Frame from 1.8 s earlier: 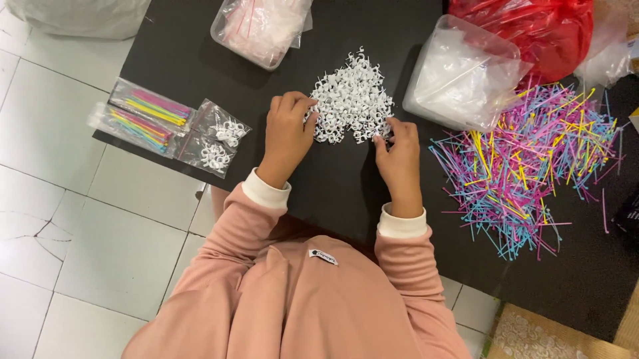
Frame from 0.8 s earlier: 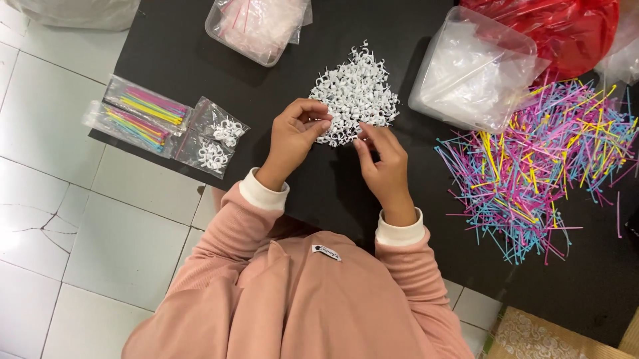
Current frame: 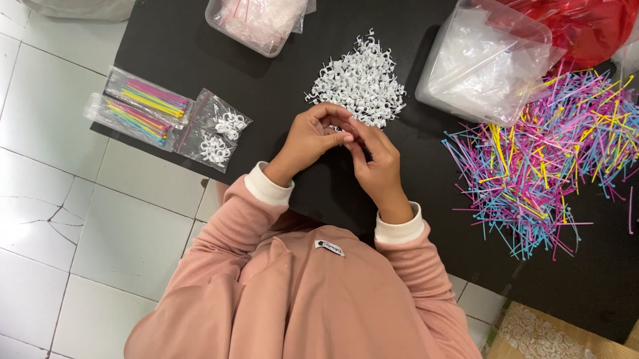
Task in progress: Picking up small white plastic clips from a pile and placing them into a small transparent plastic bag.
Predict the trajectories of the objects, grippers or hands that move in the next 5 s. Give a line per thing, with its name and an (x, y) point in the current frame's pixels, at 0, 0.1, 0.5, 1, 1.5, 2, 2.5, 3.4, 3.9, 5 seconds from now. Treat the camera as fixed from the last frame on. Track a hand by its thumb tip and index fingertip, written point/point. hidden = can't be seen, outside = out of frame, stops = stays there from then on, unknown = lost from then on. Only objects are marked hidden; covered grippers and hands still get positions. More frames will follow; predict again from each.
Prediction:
small white plastic clip: (335, 128) (336, 128) (359, 132) (339, 171) (331, 185) (334, 181) stops
small white plastic clip: hidden hidden hidden hidden hidden hidden hidden (343, 158) (366, 178) (341, 185)
left hand: (354, 137)/(349, 113) (353, 136)/(349, 111) (353, 139)/(355, 127) (334, 165)/(337, 162) (324, 182)/(326, 181) (321, 152)/(323, 142) (319, 133)/(317, 125) (341, 161)/(341, 158) (339, 184)/(339, 171) (336, 190)/(336, 183)
right hand: (347, 138)/(348, 119) (346, 139)/(344, 125) (365, 134)/(363, 128) (342, 170)/(341, 168) (335, 183)/(334, 182) (341, 166)/(338, 163) (333, 147)/(329, 136) (337, 170)/(343, 153) (365, 175)/(360, 167) (341, 189)/(342, 181)

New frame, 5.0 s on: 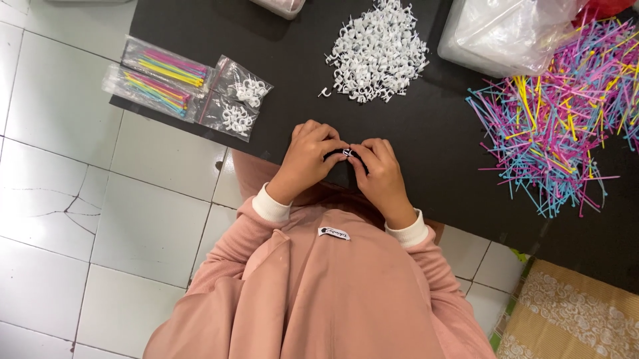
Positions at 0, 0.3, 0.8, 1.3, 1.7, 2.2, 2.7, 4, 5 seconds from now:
small white plastic clip: (323, 93) (323, 93) (325, 96) (336, 108) (370, 142) (366, 162) (360, 158) stops
small white plastic clip: hidden hidden hidden hidden hidden hidden hidden (366, 99) (377, 163)
left hand: (345, 157)/(344, 149) (338, 144)/(344, 136) (319, 100)/(316, 96) (332, 103)/(327, 105) (356, 153)/(355, 141) (353, 164)/(355, 154) (351, 165)/(353, 154) (358, 110)/(360, 97) (364, 168)/(363, 149)
right hand: (350, 155)/(351, 146) (352, 150)/(355, 139) (331, 101)/(326, 96) (332, 110)/(331, 99) (369, 144)/(369, 132) (369, 159)/(369, 155) (359, 158)/(363, 149) (370, 96)/(374, 91) (378, 164)/(379, 159)

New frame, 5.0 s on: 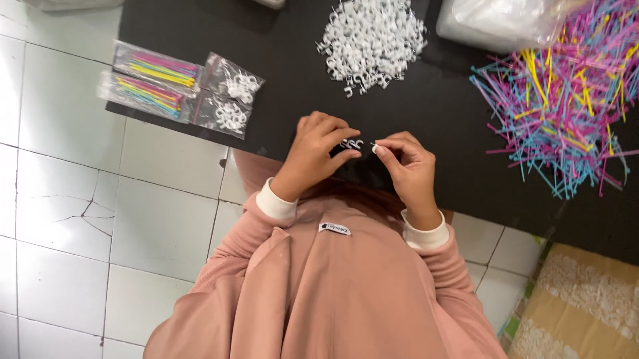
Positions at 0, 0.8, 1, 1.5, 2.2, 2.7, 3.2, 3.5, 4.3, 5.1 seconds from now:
small white plastic clip: (374, 147) (367, 148) (366, 150) (365, 153) stops
small white plastic clip: (348, 91) (348, 91) (348, 91) (348, 91) (347, 87) (354, 96) (358, 130) (359, 135) (373, 150) (371, 151)
left hand: (361, 152)/(359, 133) (339, 151)/(341, 134) (345, 152)/(345, 139) (347, 160)/(347, 139) (344, 99)/(345, 87) (353, 106)/(350, 96) (357, 136)/(359, 127) (358, 143)/(361, 129) (357, 155)/(363, 138) (347, 157)/(347, 147)
right hand: (376, 147)/(377, 142) (359, 152)/(367, 137) (351, 155)/(359, 136) (350, 155)/(353, 140) (354, 110)/(347, 92) (355, 104)/(356, 88) (353, 133)/(359, 128) (353, 137)/(363, 134) (369, 148)/(373, 143) (354, 155)/(354, 146)

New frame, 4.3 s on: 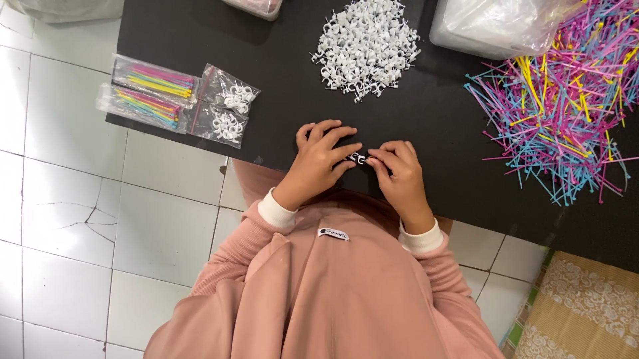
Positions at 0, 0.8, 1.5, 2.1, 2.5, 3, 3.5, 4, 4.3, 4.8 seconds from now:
small white plastic clip: hidden hidden hidden hidden (333, 89) (338, 93) (336, 117) (341, 139) stops
left hand: (354, 163)/(359, 147) (344, 166)/(344, 156) (341, 155)/(342, 142) (325, 93)/(324, 87) (327, 92)/(323, 92) (331, 96)/(331, 96) (330, 111)/(330, 112) (336, 139)/(333, 139) (332, 142)/(330, 141) (330, 113)/(335, 100)
right hand: (366, 157)/(369, 152) (351, 163)/(351, 155) (355, 165)/(355, 145) (345, 111)/(334, 94) (356, 110)/(336, 88) (355, 107)/(340, 93) (339, 122)/(338, 107) (345, 142)/(344, 135) (342, 144)/(341, 137) (361, 116)/(345, 98)

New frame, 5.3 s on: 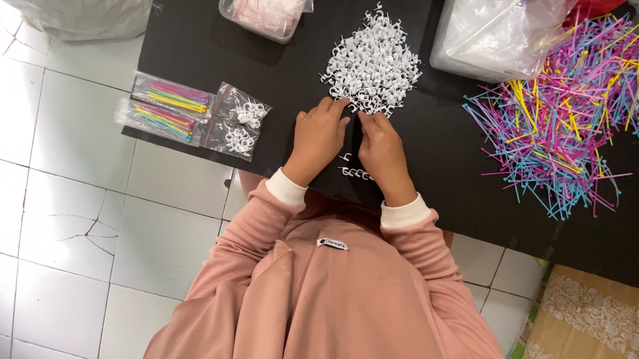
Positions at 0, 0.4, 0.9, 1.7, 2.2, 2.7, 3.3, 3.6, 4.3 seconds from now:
small white plastic clip: hidden (350, 113) (354, 125) (363, 153) (356, 160) (356, 163) (354, 156) stops
small white plastic clip: hidden hidden hidden hidden hidden hidden (347, 109) (348, 117) (360, 145)
left hand: (346, 120)/(347, 102) (349, 120)/(348, 115) (349, 128)/(350, 121) (343, 160)/(348, 148) (345, 166)/(346, 157) (344, 167)/(346, 158) (339, 112)/(339, 104) (339, 110)/(336, 109) (356, 144)/(354, 143)
right hand: (368, 131)/(357, 113) (357, 130)/(353, 113) (351, 133)/(352, 116) (364, 154)/(362, 152) (353, 158)/(355, 160) (354, 159)/(353, 159) (349, 112)/(346, 110) (347, 116)/(348, 114) (361, 145)/(358, 142)

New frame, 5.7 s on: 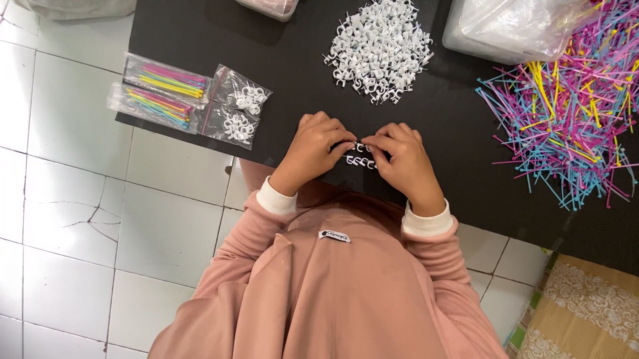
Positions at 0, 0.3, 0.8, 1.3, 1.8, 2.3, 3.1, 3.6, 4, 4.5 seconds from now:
small white plastic clip: hidden hidden (400, 85) (403, 84) (407, 79) (398, 113) (390, 140) (384, 142) stops
left hand: (353, 144)/(353, 140) (370, 128)/(370, 120) (393, 94)/(392, 74) (399, 78)/(393, 75) (401, 74)/(399, 71) (392, 114)/(396, 111) (355, 137)/(358, 131) (355, 136)/(358, 131) (353, 137)/(358, 132) (360, 119)/(364, 114)
right hand: (371, 146)/(366, 144) (397, 113)/(391, 109) (407, 92)/(404, 86) (403, 92)/(404, 88) (410, 83)/(408, 82) (389, 116)/(400, 110) (389, 134)/(388, 137) (386, 136)/(382, 139) (392, 140)/(378, 140) (410, 106)/(395, 101)

